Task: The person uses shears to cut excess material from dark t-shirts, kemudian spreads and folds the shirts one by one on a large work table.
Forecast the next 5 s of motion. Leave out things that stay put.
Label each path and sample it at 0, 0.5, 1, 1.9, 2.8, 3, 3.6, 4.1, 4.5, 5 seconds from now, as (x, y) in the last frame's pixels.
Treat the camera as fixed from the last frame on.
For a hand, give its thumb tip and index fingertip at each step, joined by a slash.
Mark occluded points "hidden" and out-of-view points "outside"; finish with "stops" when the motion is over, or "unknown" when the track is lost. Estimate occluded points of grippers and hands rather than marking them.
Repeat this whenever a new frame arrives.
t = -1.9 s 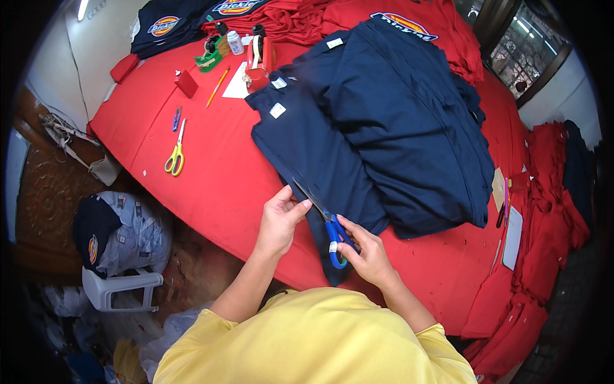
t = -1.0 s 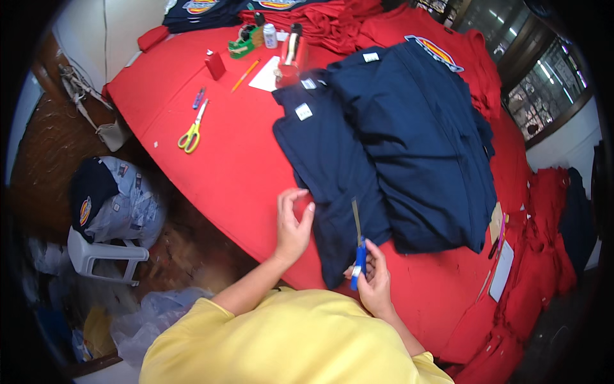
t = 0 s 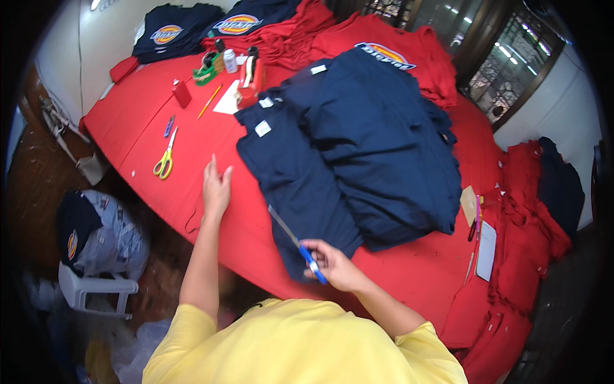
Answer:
blue-handled shears: (301, 250) (458, 220) (482, 165) (485, 170) (345, 225) (331, 230) (351, 251) (355, 231) (341, 207) (353, 205)
stack of navy t-shirts: (384, 149) (394, 156) (410, 127) (390, 134) stops
navy t-shirt: (297, 187) (390, 140) hidden hidden hidden hidden hidden hidden hidden hidden
navy t-shirt: hidden (318, 190) (318, 190) (318, 190) (299, 177) (307, 172) (304, 188) (300, 187) (300, 176) (298, 180)
left hand: (228, 172)/(218, 162) (325, 103)/(322, 63) (382, 56)/(366, 49) (269, 146)/(259, 144) (274, 194)/(268, 198) (280, 183)/(272, 189) (267, 215)/(262, 211) (262, 219)/(273, 200) (251, 167)/(232, 138) (271, 244)/(266, 248)
right hand: (305, 274)/(300, 248) (448, 224)/(465, 214) (466, 168)/(479, 162) (475, 174)/(485, 167) (340, 243)/(351, 218) (336, 248)/(342, 224) (354, 268)/(351, 247) (353, 251)/(358, 230) (337, 227)/(347, 203) (347, 225)/(356, 206)

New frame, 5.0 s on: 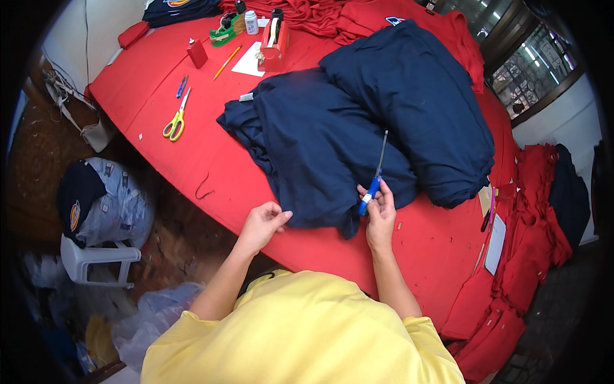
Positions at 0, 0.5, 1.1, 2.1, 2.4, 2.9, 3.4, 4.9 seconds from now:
blue-handled shears: (376, 179) (363, 221) (362, 223) (414, 240) (558, 207) (348, 214) (360, 225) (424, 212)
navy t-shirt: (317, 149) (324, 151) (324, 152) (322, 166) (453, 113) (422, 118) (422, 118) hidden
navy t-shirt: hidden hidden hidden hidden (338, 148) (325, 144) (318, 156) (348, 158)
left hand: (288, 214)/(283, 218) (301, 220)/(307, 220) (328, 219)/(335, 216) (235, 114)/(237, 127) outside (296, 172)/(302, 164) (288, 184)/(279, 188) (270, 67)/(276, 56)
right hand: (369, 199)/(378, 180) (364, 247)/(365, 219) (341, 251)/(357, 216) (412, 268)/(413, 235) (534, 196)/(547, 195) (345, 236)/(355, 209) (354, 247)/(359, 224) (436, 222)/(434, 201)

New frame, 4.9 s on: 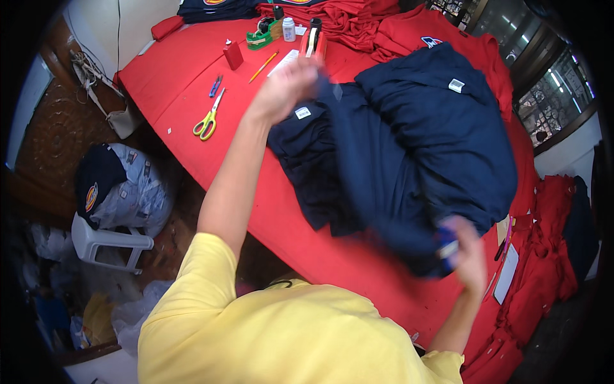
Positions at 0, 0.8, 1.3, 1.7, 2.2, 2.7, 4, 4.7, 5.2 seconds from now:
blue-handled shears: (445, 238) (398, 219) (336, 225) (345, 237) (362, 240) (384, 227) (344, 246) (496, 248) (363, 248)
navy t-shirt: (379, 178) (447, 153) (447, 153) (447, 153) (447, 153) (447, 153) (447, 153) hidden hidden
navy t-shirt: (312, 173) (312, 173) (344, 167) (340, 172) (343, 177) (336, 178) (338, 174) (445, 144) (445, 144)
left hand: (311, 78)/(317, 68) (229, 180)/(229, 172) (287, 141)/(285, 129) (279, 121)/(277, 110) (287, 119)/(283, 114) (319, 210)/(302, 209) (340, 258)/(340, 264) (324, 237)/(313, 236) (348, 264)/(348, 248)
right hand: (455, 250)/(456, 228) (395, 242)/(402, 219) (350, 246)/(346, 222) (356, 258)/(355, 236) (359, 253)/(365, 231) (377, 246)/(385, 224) (348, 270)/(349, 235) (488, 246)/(500, 240) (358, 272)/(369, 238)

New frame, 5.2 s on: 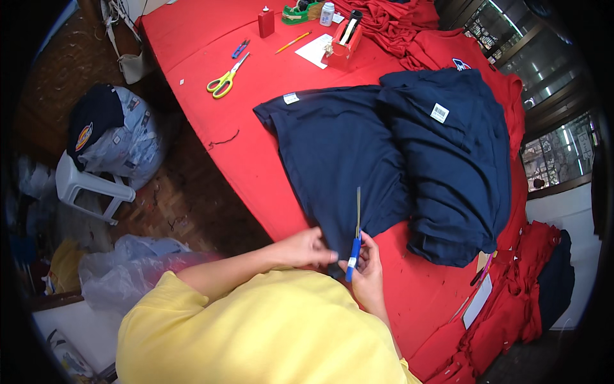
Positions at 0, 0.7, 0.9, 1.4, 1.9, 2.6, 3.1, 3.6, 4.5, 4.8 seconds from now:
blue-handled shears: (357, 240) (347, 261) (351, 262) (487, 259) (501, 224) (460, 296) (483, 268) (479, 279) stops
stack of navy t-shirts: (453, 163) (453, 163) (453, 163) (457, 171) (451, 163) (428, 198) (428, 198) (430, 195) (449, 222) (451, 213)
navy t-shirt: (341, 163) (333, 168) (345, 171) (456, 165) (454, 160) hidden hidden hidden hidden hidden
left hand: (334, 254)/(335, 239) (227, 126)/(211, 116) (261, 122)/(251, 113) (440, 129)/(450, 84) (463, 122)/(460, 94) (271, 131)/(276, 126) (363, 222)/(390, 200) (339, 278)/(348, 264) (370, 174)/(376, 153) (427, 168)/(427, 146)
right hand: (343, 264)/(359, 233) (352, 284)/(353, 258) (353, 285)/(355, 258) (469, 258)/(482, 261) (482, 217)/(501, 229) (454, 297)/(456, 295) (477, 260)/(480, 260) (470, 179)/(475, 171) (413, 219)/(415, 215) (438, 244)/(441, 227)

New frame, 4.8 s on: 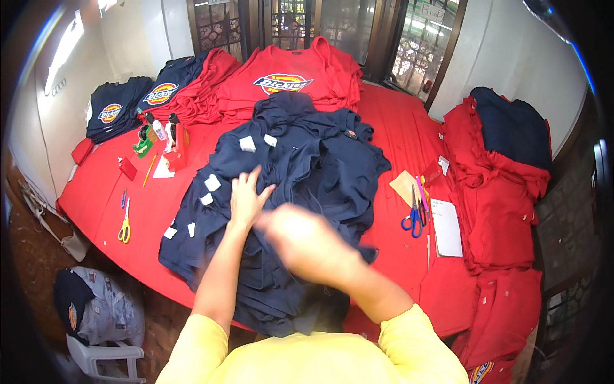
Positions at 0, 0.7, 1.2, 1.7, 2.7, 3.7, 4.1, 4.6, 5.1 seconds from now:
stack of navy t-shirts: (283, 206) (257, 205) (257, 205) (269, 221) (280, 245) (300, 244) (293, 257) stops
left hand: (270, 187)/(259, 172) (196, 216)/(198, 193) (200, 263)/(195, 262) (207, 290)/(211, 304) (222, 328)/(244, 305) (159, 320)/(161, 323) (191, 305)/(187, 281) (207, 359)/(224, 363) (197, 350)/(192, 348)
right hand: (276, 240)/(265, 226) (213, 294)/(193, 259) (322, 297)/(299, 297) (352, 250)/(357, 248) (300, 276)/(294, 259) (232, 207)/(232, 186) (259, 315)/(259, 293) (262, 380)/(263, 376) (378, 314)/(380, 308)

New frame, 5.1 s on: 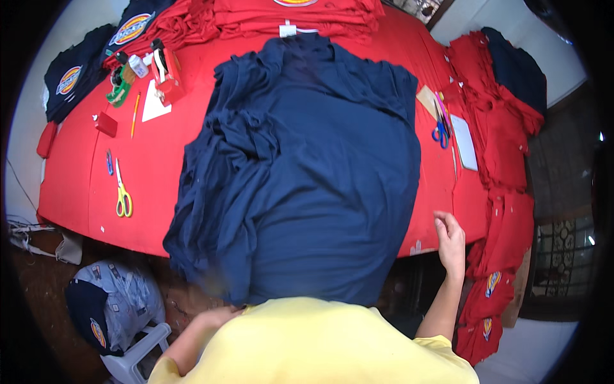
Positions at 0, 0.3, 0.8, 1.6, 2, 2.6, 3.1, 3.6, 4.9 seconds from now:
red Dickies t-shirt: (297, 5) (297, 5) (297, 5) (297, 5) outside outside outside outside (73, 331)
left hand: (248, 311)/(236, 311) (249, 308)/(243, 315) (227, 307)/(238, 302) (180, 148)/(175, 152) (221, 14)/(209, 14) (218, 4)/(216, 1) (240, 15)/outside (234, 12)/(237, 1) unknown
right hand: (438, 221)/(436, 215) (356, 132)/(353, 115) (332, 121)/(338, 99) (364, 42)/(366, 36) (368, 12)/(380, 8) (365, 19)/(365, 14) (367, 8)/(366, 5) outside unknown

